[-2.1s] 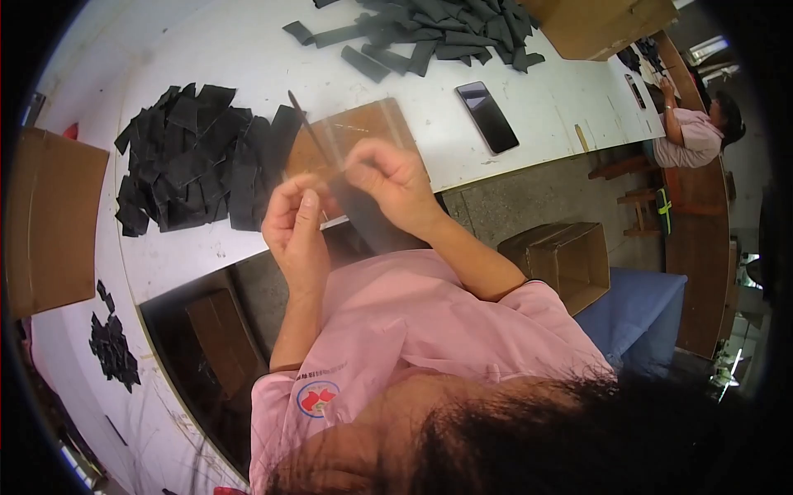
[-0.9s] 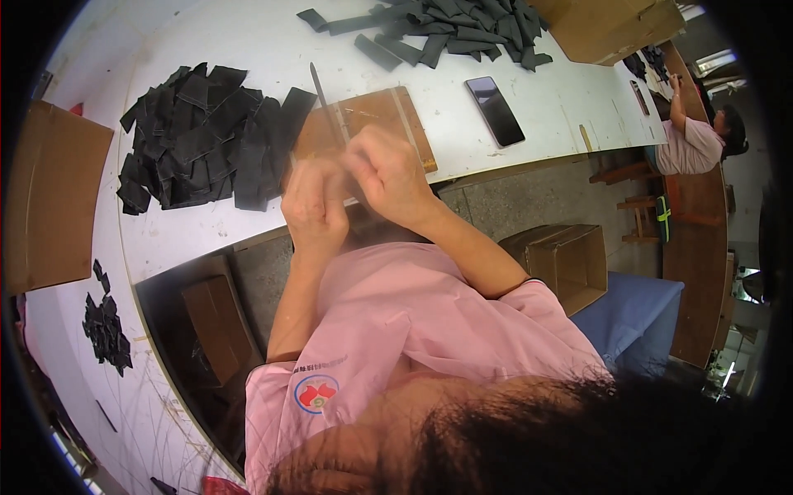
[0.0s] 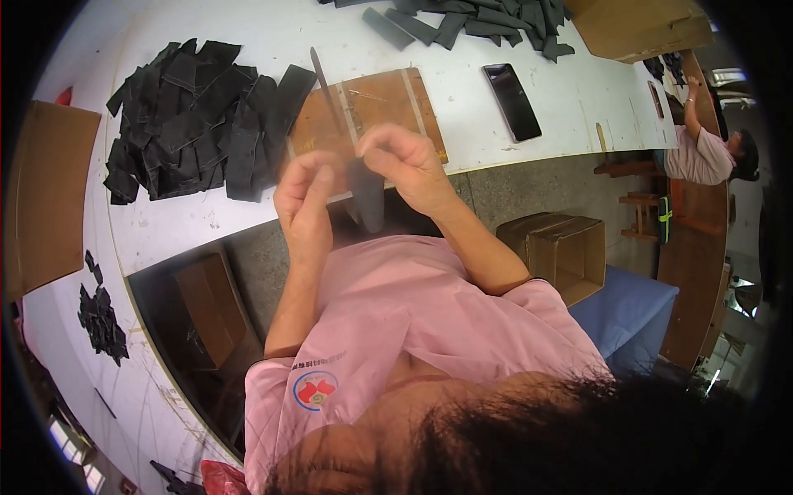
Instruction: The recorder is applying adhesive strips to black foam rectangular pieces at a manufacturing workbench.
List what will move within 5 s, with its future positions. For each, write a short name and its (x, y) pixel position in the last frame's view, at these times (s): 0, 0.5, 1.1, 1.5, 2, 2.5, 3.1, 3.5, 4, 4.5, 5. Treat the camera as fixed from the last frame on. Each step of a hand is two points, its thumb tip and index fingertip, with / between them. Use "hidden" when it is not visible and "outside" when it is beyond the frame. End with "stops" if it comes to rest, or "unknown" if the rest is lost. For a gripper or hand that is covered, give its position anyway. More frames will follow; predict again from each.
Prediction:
black fabric sleeve: (367, 194) (363, 197) (381, 198) (379, 197) (351, 189) (374, 166) (229, 56) (302, 84) (312, 76) outside hidden
left hand: (332, 170)/(332, 155) (338, 166)/(345, 167) (359, 172)/(360, 154) (347, 172)/(342, 155) (309, 156)/(324, 151) (318, 135)/(321, 123) (160, 80)/(161, 67) (288, 71)/(285, 61) (303, 69)/(301, 56) (254, 80)/(238, 45) (286, 152)/(272, 136)
right hand: (367, 157)/(364, 158) (360, 164)/(359, 164) (373, 152)/(364, 158) (371, 160)/(367, 155) (351, 178)/(358, 177) (357, 137)/(340, 159) (375, 118)/(364, 147) (328, 84)/(335, 76) (322, 91)/(341, 87) (341, 6)/(350, 20) (400, 95)/(396, 101)

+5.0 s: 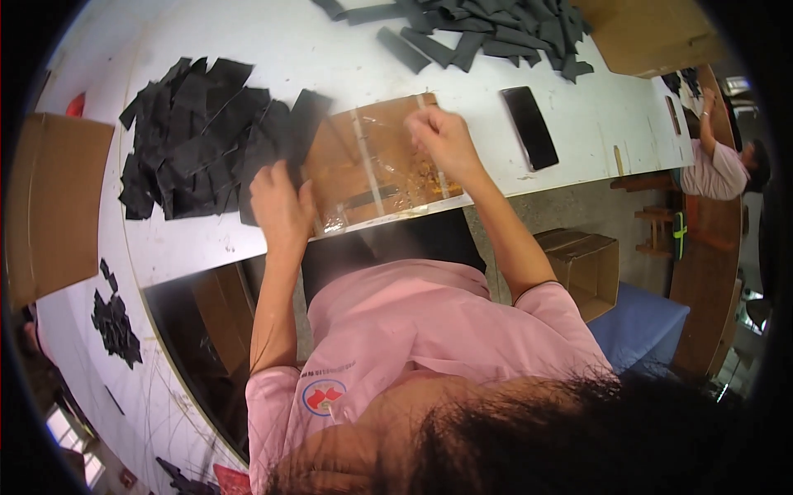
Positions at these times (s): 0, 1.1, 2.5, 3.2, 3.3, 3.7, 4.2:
black fabric sleeve: (286, 158) (352, 224) (339, 212) (333, 164) (329, 170) (348, 201) (332, 190)
left hand: (299, 181)/(285, 164) (338, 207)/(344, 202) (327, 220)/(329, 218) (331, 210)/(321, 192) (336, 217)/(325, 202) (331, 215)/(325, 194) (326, 183)/(318, 170)
right hand: (414, 123)/(410, 128) (367, 218)/(368, 207) (350, 189)/(355, 174) (351, 193)/(354, 190) (350, 206)/(350, 206) (350, 183)/(350, 197) (344, 175)/(350, 174)

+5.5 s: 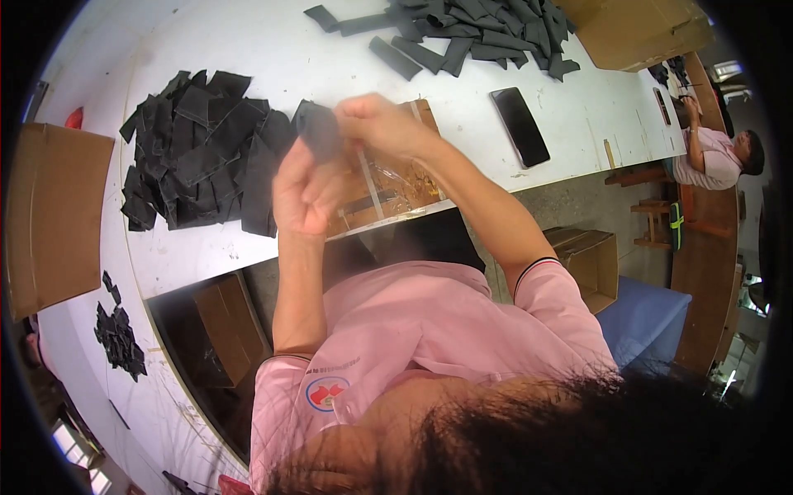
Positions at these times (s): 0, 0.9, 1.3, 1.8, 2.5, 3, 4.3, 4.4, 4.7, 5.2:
black fabric sleeve: (320, 131) (352, 118) (335, 124) hidden hidden hidden hidden hidden hidden hidden
black fabric sleeve: hidden hidden hidden (211, 124) (329, 233) (351, 235) (361, 245) (362, 245) (336, 190) (339, 201)
left hand: (303, 152)/(323, 125) (371, 133)/(368, 129) (308, 119)/(313, 104) (220, 133)/(207, 125) (317, 244)/(331, 224) (326, 238)/(330, 236) (337, 221)/(337, 218) (336, 220)/(335, 216) (329, 225)/(322, 209) (330, 232)/(319, 197)
right hand: (325, 119)/(335, 136) (347, 159)/(355, 146) (336, 150)/(358, 141) outside/(378, 33) (351, 242)/(345, 224) (360, 236)/(358, 225) (346, 222)/(350, 209) (345, 221)/(349, 209) (349, 209)/(348, 200) (344, 206)/(346, 214)

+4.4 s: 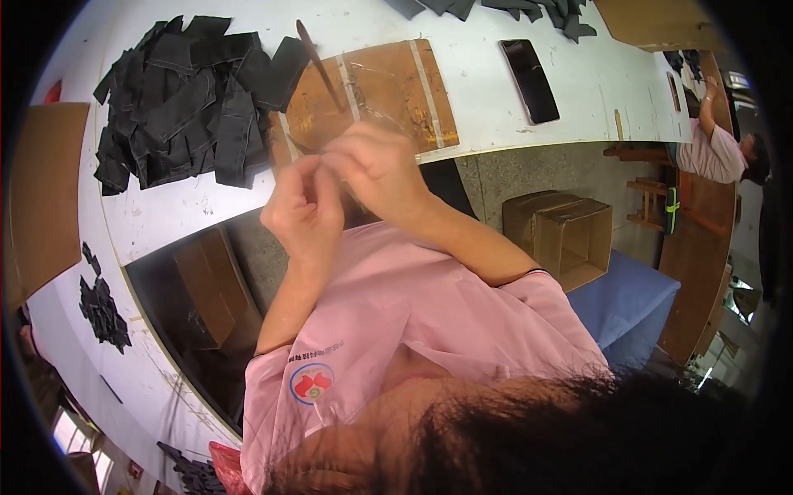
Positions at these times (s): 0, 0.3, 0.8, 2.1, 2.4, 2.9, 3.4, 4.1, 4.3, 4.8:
black fabric sleeve: (347, 196) (319, 134) (322, 146) (309, 58) (295, 62) (266, 60) (322, 48) (283, 44) hidden hidden
black fabric sleeve: (283, 72) (283, 72) (283, 72) (283, 72) (283, 72) (283, 72) (283, 72) (283, 72) (291, 61) (311, 82)
left hand: (318, 167)/(317, 163) (309, 173)/(302, 155) (311, 182)/(299, 142) (288, 63)/(304, 48) (264, 80)/(292, 47) (267, 75)/(260, 55) (346, 54)/(340, 45) (241, 58)/(251, 40) (282, 87)/(279, 62) (290, 119)/(293, 116)
right hand: (329, 168)/(333, 155) (334, 155)/(333, 145) (327, 151)/(329, 161) (326, 46)/(335, 70) (310, 54)/(324, 77) (310, 85)/(340, 65) (326, 90)/(344, 87) (319, 70)/(338, 72) outside (340, 126)/(342, 133)

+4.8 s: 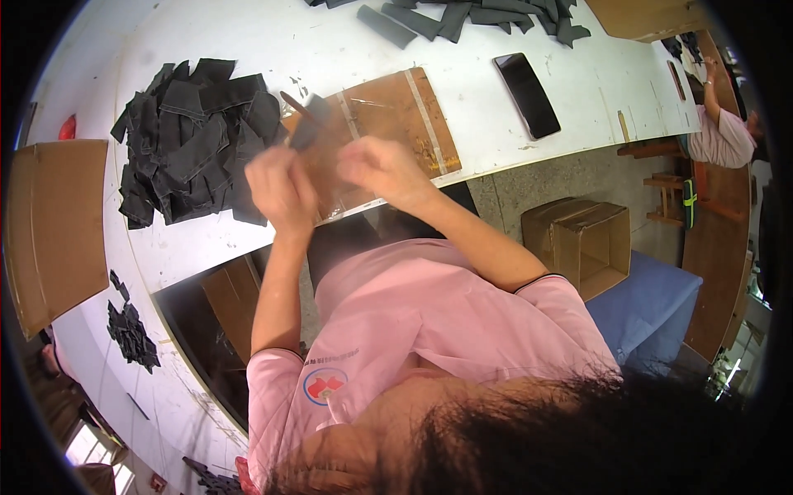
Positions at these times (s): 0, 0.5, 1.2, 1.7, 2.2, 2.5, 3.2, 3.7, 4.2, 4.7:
black fabric sleeve: (309, 125) (338, 164) (354, 172) (365, 172) (352, 193) (347, 176) (334, 166) (347, 222) (308, 155) (297, 106)
left hand: (296, 159)/(297, 157) (312, 187)/(316, 179) (329, 189)/(332, 194) (333, 194)/(336, 187) (337, 198)/(339, 191) (348, 196)/(346, 197) (320, 188)/(311, 173) (335, 231)/(345, 182) (281, 156)/(285, 127) (274, 110)/(297, 86)
right hand: (340, 165)/(345, 169) (345, 174)/(356, 170) (380, 182)/(373, 176) (383, 203)/(390, 201) (377, 212)/(377, 200) (351, 198)/(352, 188) (342, 188)/(342, 197) (348, 178)/(352, 188) (311, 121)/(321, 126) (306, 77)/(316, 101)

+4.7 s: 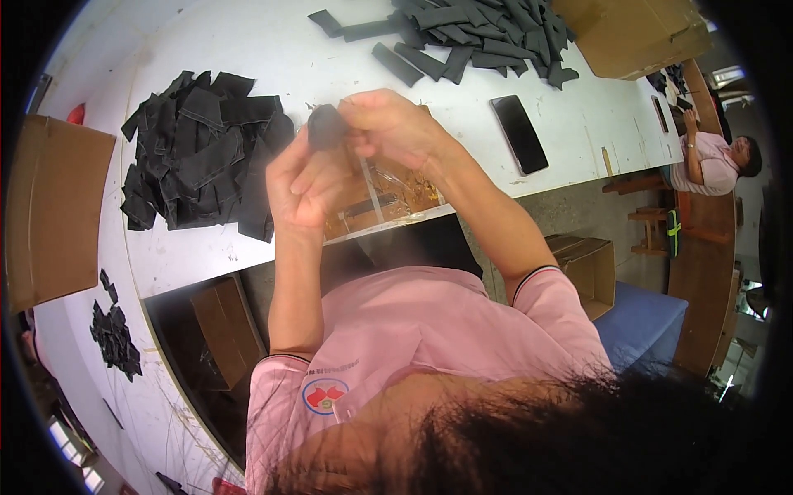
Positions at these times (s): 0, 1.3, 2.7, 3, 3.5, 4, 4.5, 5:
black fabric sleeve: (326, 127) (307, 130) (349, 126) (318, 130) (334, 141) (340, 133) (317, 146) (332, 153)
left hand: (305, 128)/(328, 109) (310, 149)/(307, 142) (353, 118)/(354, 112) (282, 122)/(288, 112) (322, 134)/(325, 117) (333, 131)/(335, 118) (298, 138)/(300, 126) (308, 133)/(307, 118)
right hand: (337, 103)/(343, 126) (338, 148)/(353, 131) (334, 154)/(355, 154) (332, 153)/(360, 146) (346, 161)/(360, 157) (349, 156)/(356, 149) (343, 160)/(360, 157) (362, 187)/(366, 179)

